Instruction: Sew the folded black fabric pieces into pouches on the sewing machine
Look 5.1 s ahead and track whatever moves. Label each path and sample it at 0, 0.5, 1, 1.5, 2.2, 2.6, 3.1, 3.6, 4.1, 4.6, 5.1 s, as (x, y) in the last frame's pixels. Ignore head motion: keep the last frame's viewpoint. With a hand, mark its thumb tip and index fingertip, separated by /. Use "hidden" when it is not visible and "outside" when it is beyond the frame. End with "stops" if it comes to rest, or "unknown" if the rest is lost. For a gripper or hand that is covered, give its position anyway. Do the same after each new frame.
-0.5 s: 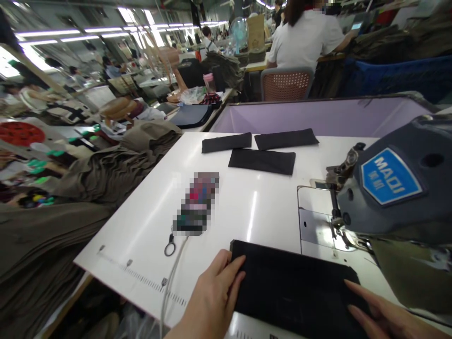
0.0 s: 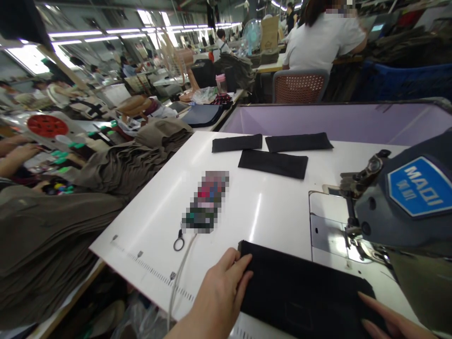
folded black fabric piece: (305, 290) (304, 295) (298, 292) (299, 287) (295, 288) (319, 244) (331, 228) (331, 224) (331, 222) (335, 222) (331, 221)
left hand: (245, 269)/(256, 258) (249, 272)/(267, 262) (293, 290)/(289, 265) (309, 314)/(297, 265) (271, 300)/(280, 277) (320, 258)/(314, 226) (344, 255)/(339, 234) (342, 250)/(338, 232) (341, 250)/(336, 233) (341, 252)/(340, 239) (347, 276)/(345, 275)

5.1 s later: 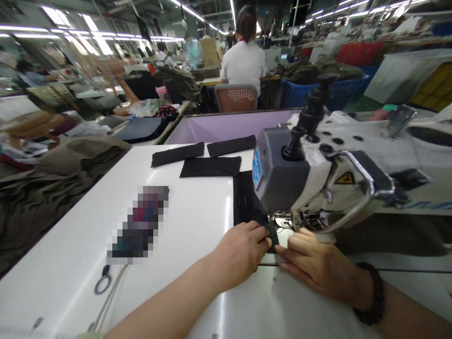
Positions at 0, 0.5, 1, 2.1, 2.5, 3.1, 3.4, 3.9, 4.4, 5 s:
folded black fabric piece: (252, 209) (250, 200) (248, 191) (227, 245) (229, 234) (229, 211) (229, 207) (228, 206) (230, 223) (252, 232)
left hand: (266, 251)/(266, 250) (263, 243)/(267, 238) (265, 230)/(266, 225) (274, 268)/(269, 269) (268, 266)/(269, 262) (262, 240)/(269, 232) (264, 233)/(268, 225) (253, 225)/(256, 209) (203, 223)/(215, 190) (270, 270)/(263, 251)
right hand: (282, 263)/(279, 256) (280, 252)/(274, 242) (278, 245)/(272, 231) (285, 271)/(283, 270) (282, 265)/(279, 260) (278, 251)/(272, 233) (278, 250)/(273, 233) (280, 251)/(273, 233) (280, 253)/(273, 236) (283, 273)/(279, 269)

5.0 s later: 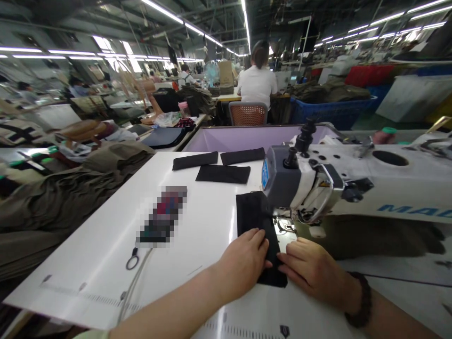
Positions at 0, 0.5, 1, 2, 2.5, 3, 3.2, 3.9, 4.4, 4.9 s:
folded black fabric piece: (258, 231) (258, 214) (259, 211) (257, 209) (255, 195) (236, 213) (233, 229) (238, 240) (238, 231) (238, 217)
left hand: (273, 266)/(267, 249) (273, 242)/(271, 226) (271, 239)/(271, 224) (270, 247)/(270, 246) (269, 227)/(271, 224) (269, 239)/(266, 234) (272, 248)/(267, 243) (273, 269)/(272, 270) (269, 259)/(270, 257) (265, 243)/(269, 239)
right hand: (284, 263)/(280, 264) (284, 246)/(277, 240) (284, 243)/(277, 238) (283, 252)/(279, 249) (281, 243)/(276, 234) (282, 243)/(276, 234) (283, 244)/(276, 234) (285, 267)/(285, 269) (282, 258)/(281, 256) (281, 247)/(276, 236)

